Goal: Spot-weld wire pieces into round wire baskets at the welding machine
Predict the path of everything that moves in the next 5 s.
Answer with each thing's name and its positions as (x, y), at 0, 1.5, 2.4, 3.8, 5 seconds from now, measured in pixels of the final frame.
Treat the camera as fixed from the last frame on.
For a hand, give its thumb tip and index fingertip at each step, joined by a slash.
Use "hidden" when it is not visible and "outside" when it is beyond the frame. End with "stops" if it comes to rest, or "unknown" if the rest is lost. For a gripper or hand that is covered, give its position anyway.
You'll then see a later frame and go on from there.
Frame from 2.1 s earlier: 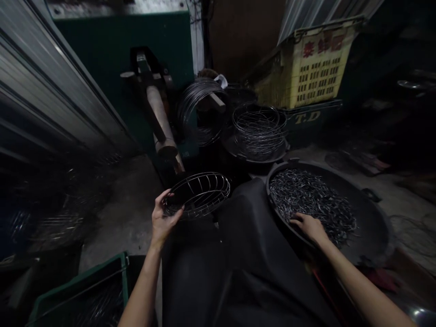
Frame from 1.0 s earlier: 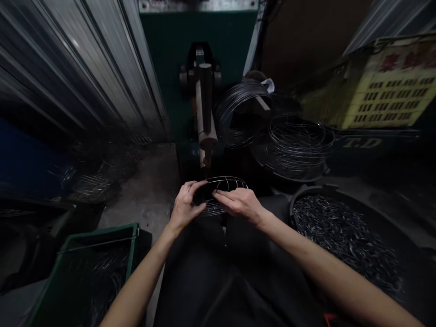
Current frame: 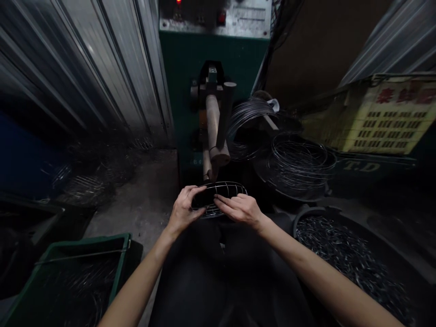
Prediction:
round wire basket: (219, 199) (219, 208) (227, 218) (218, 196) (195, 266)
short bent wire piece: hidden hidden (225, 209) (214, 190) hidden
left hand: (204, 205)/(205, 188) (208, 213)/(196, 191) (214, 223)/(218, 205) (205, 202)/(205, 185) (157, 282)/(166, 260)

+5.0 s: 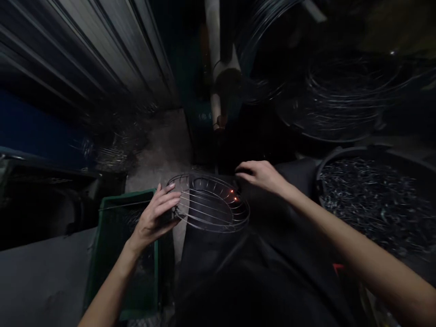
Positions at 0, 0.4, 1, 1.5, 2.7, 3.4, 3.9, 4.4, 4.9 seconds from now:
round wire basket: (208, 203) (197, 203) (185, 194) (200, 185) (207, 109) (198, 109) (197, 164) (196, 162) (194, 157)
left hand: (178, 217)/(179, 200) (168, 207)/(151, 191) (190, 188)/(183, 185) (188, 191)/(185, 180) (176, 113)/(199, 114) (170, 117)/(198, 117) (187, 146)/(204, 141) (187, 145)/(201, 140) (188, 141)/(202, 136)
right hand: (237, 173)/(234, 171) (210, 176)/(210, 176) (227, 179)/(227, 172) (239, 188)/(243, 180) (256, 132)/(255, 122) (258, 119)/(256, 110) (259, 124)/(258, 117) (231, 115)/(226, 113) (232, 113)/(229, 110)

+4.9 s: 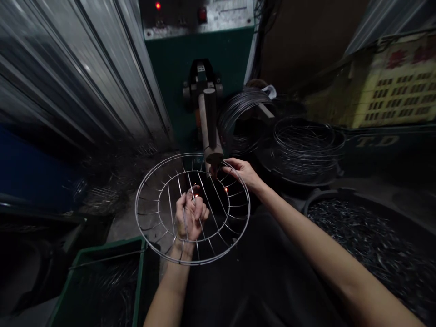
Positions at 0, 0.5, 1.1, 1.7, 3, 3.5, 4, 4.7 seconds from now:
round wire basket: (193, 208) (192, 205) (189, 202) (188, 202) (186, 199) (187, 199) (184, 197) (185, 194)
left hand: (188, 194)/(200, 190) (184, 192)/(196, 187) (183, 190)/(194, 186) (183, 190)/(192, 194) (176, 189)/(188, 196) (181, 188)/(190, 196) (186, 188)/(190, 197) (182, 186)/(187, 191)
right hand: (224, 171)/(221, 167) (222, 170)/(222, 169) (224, 172)/(224, 170) (228, 175)/(227, 172) (223, 175)/(223, 174) (226, 178)/(227, 176) (229, 179)/(229, 174) (223, 173)/(222, 172)

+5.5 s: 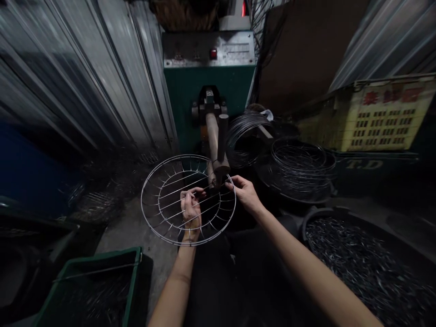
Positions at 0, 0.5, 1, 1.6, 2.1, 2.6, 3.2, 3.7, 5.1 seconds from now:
left hand: (188, 193)/(192, 197) (189, 195)/(189, 198) (188, 192)/(189, 195) (195, 198)/(192, 190) (196, 191)/(203, 187) (197, 191)/(199, 186) (196, 190)/(197, 186) (194, 188)/(194, 185) (186, 178)/(191, 183)
right hand: (225, 184)/(226, 183) (230, 189)/(230, 189) (224, 179)/(225, 180) (234, 186)/(234, 184) (233, 194)/(234, 191) (227, 181)/(231, 178) (228, 184)/(230, 183) (230, 191)/(230, 188) (228, 186)/(231, 187)

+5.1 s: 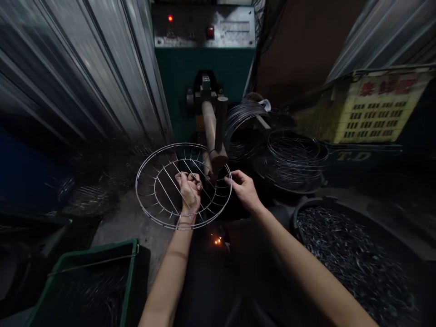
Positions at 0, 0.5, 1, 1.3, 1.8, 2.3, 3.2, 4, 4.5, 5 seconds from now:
left hand: (183, 170)/(187, 175) (182, 170)/(186, 177) (183, 171)/(183, 176) (191, 176)/(189, 172) (192, 176)/(187, 171) (188, 175)/(182, 176) (183, 176)/(178, 179) (182, 173)/(175, 176) (181, 172)/(174, 177) unknown
right hand: (225, 178)/(228, 179) (229, 184)/(230, 182) (226, 177)/(227, 178) (228, 188)/(229, 185) (225, 177)/(226, 177) (228, 182)/(229, 180) (228, 188)/(230, 185) (223, 177)/(226, 177) (227, 182)/(229, 181) (225, 178)/(227, 179)

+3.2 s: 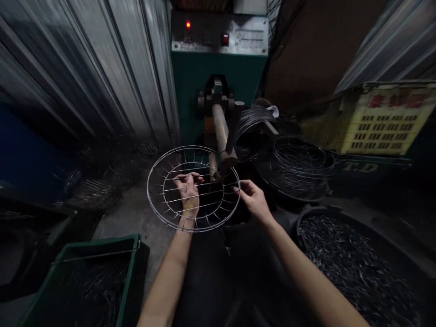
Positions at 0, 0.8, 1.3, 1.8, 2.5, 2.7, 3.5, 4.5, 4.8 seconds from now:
round wire basket: (193, 188) (191, 184) (190, 183) (190, 177) (192, 180) (191, 179) (192, 180) (179, 216) (172, 232)
right hand: (234, 189)/(235, 187) (229, 179)/(231, 179) (233, 184)/(234, 183) (231, 180)/(232, 181) (234, 183)/(233, 183) (245, 195)/(245, 195) (263, 230)/(262, 229) (257, 237)/(254, 233) (220, 250)/(214, 239)

